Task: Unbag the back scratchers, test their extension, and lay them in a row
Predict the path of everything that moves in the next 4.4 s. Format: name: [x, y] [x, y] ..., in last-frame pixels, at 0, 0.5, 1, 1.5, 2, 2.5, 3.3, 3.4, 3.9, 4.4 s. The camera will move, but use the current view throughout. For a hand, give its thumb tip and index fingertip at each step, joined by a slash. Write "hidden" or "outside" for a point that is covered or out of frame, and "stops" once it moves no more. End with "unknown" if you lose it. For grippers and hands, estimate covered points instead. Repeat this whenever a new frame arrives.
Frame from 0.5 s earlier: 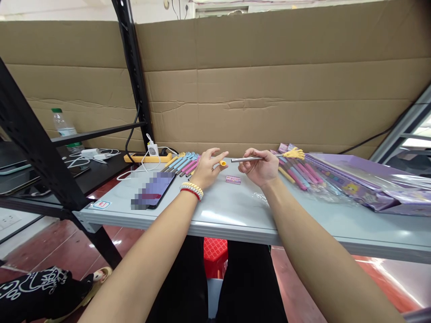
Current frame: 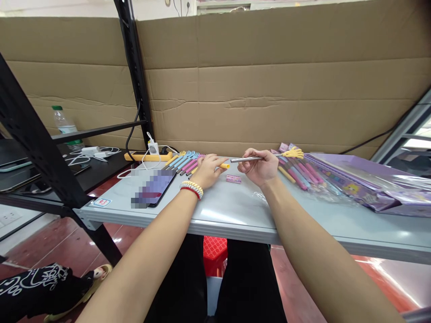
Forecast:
yellow back scratcher with metal shaft: [268, 157] [266, 157] [265, 157] [264, 157] [263, 157] [258, 156] [247, 154] [246, 154] [247, 157] [245, 162]
left hand: [225, 167]/[229, 159] [227, 168]/[230, 160] [227, 169]/[220, 174] [230, 169]/[219, 176] [232, 168]/[220, 176] [231, 166]/[226, 172] [228, 162]/[220, 171] [229, 162]/[220, 171] [231, 164]/[217, 176] [228, 167]/[215, 176]
right hand: [255, 149]/[248, 156] [253, 153]/[248, 157] [248, 155]/[245, 160] [246, 158]/[244, 164] [242, 160]/[240, 166] [239, 154]/[239, 163] [238, 149]/[236, 155] [236, 151]/[234, 157] [242, 148]/[240, 152] [244, 153]/[246, 160]

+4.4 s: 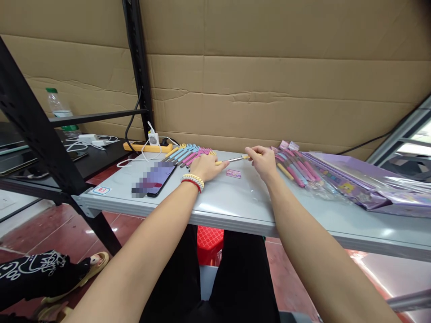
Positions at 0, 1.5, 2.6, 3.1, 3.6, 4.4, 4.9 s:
yellow back scratcher with metal shaft: [246, 157] [243, 157] [240, 160] [237, 159] [236, 160] [240, 160] [243, 156]
yellow handle grip: [220, 162] [216, 158] [211, 158] [215, 158] [216, 161] [218, 161] [219, 158]
left hand: [229, 161]/[215, 170] [207, 153]/[204, 162] [201, 151]/[199, 159] [204, 152]/[199, 158] [212, 153]/[203, 163] [221, 164]/[212, 165] [218, 161]/[215, 161]
right hand: [245, 148]/[247, 155] [252, 149]/[252, 152] [237, 159]/[242, 159] [231, 157]/[239, 158] [233, 159]/[238, 158] [235, 162]/[240, 158] [245, 151]/[252, 150]

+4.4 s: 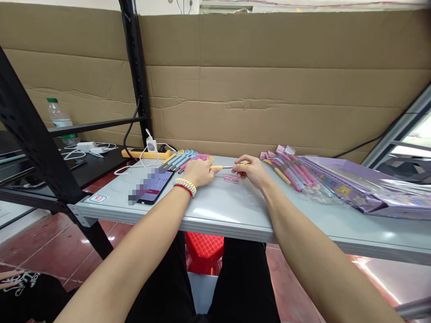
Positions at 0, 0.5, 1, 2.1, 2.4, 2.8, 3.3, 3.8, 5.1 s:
yellow back scratcher with metal shaft: [237, 165] [240, 161] [244, 154] [212, 144] [239, 151] [245, 157] [251, 151] [256, 155] [236, 160]
yellow handle grip: [215, 167] [216, 163] [222, 165] [205, 155] [217, 160] [222, 166] [225, 163] [197, 159] [188, 146]
left hand: [218, 169]/[210, 170] [215, 167]/[213, 166] [219, 171]/[214, 177] [204, 158]/[201, 162] [210, 163]/[211, 162] [219, 170]/[222, 169] [232, 168]/[218, 174] [200, 168]/[201, 165] [187, 152]/[185, 149]
right hand: [232, 168]/[237, 164] [242, 156]/[249, 155] [238, 157]/[236, 156] [229, 166]/[230, 167] [228, 161]/[230, 164] [229, 160]/[229, 162] [239, 148]/[245, 155] [251, 148]/[254, 154] [234, 153]/[235, 158]

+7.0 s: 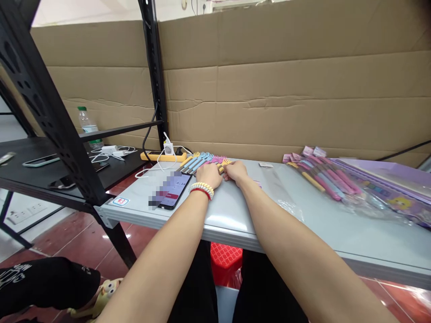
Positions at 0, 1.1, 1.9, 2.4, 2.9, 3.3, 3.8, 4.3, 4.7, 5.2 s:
yellow back scratcher with metal shaft: [222, 167] [235, 164] stops
long clear plastic bag: [278, 189] [278, 189] [278, 189] [281, 189] [279, 163] [247, 187] [264, 234] [252, 247] [238, 249] [232, 248]
pink header card: [266, 165] [266, 165] [266, 165] [266, 165] [246, 129] [216, 140] [234, 160] [243, 171] [244, 181] [244, 182]
left hand: [220, 176]/[218, 175] [217, 170]/[211, 167] [222, 169]/[217, 162] [223, 171]/[215, 165] [235, 159]/[234, 163] [225, 150]/[226, 149] [240, 170]/[237, 166] [249, 176]/[242, 175] [244, 184]/[241, 182] [240, 185]/[247, 175]
right hand: [223, 169]/[223, 171] [285, 114]/[262, 127] [310, 174]/[314, 177] [273, 180]/[286, 188] [276, 168]/[282, 177] [242, 192]/[248, 194] [259, 174]/[248, 174] [250, 175]/[248, 169] [247, 172]/[251, 174] [254, 174]/[259, 168]

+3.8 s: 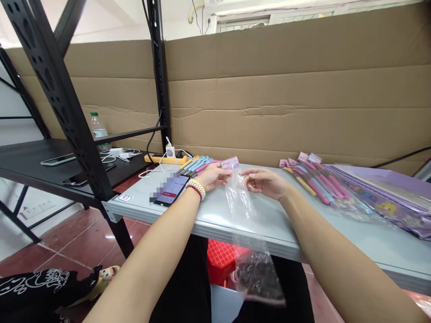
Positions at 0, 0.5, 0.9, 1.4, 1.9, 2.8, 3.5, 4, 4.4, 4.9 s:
long clear plastic bag: [248, 229] [237, 241] [225, 243] [220, 243] [213, 238] [222, 230] [227, 227] [233, 222] [231, 224] [231, 225]
pink header card: [230, 163] [238, 174] [239, 183] [239, 184] [237, 183] [272, 162] [248, 179] [247, 183] stops
left hand: [233, 173]/[231, 169] [241, 178]/[235, 177] [236, 186]/[234, 184] [233, 187]/[240, 177] [234, 184]/[237, 167] [231, 181]/[232, 170] [228, 176]/[229, 168] stops
right hand: [248, 177]/[240, 176] [241, 177]/[241, 172] [238, 175]/[243, 177] [246, 177]/[251, 171] [239, 181]/[241, 183] [272, 158]/[276, 164] [248, 178]/[253, 180] [247, 182]/[256, 184] [247, 182]/[254, 184] [242, 190]/[244, 179]

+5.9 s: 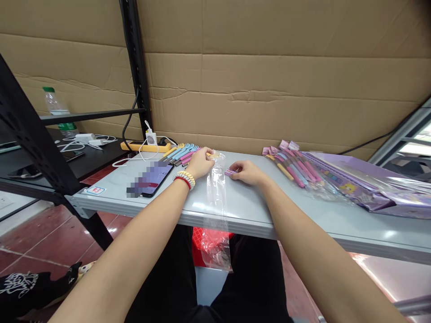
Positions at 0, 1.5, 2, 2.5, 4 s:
long clear plastic bag: [216, 212] [211, 142] [339, 137] [374, 175] [379, 175]
left hand: [212, 163]/[213, 155] [180, 132]/[183, 139] [215, 164]/[215, 165] [214, 166]/[215, 168] [216, 169]/[217, 172]
right hand: [230, 176]/[229, 173] [240, 160]/[243, 158] [343, 156]/[348, 157] [392, 171]/[401, 169] unknown

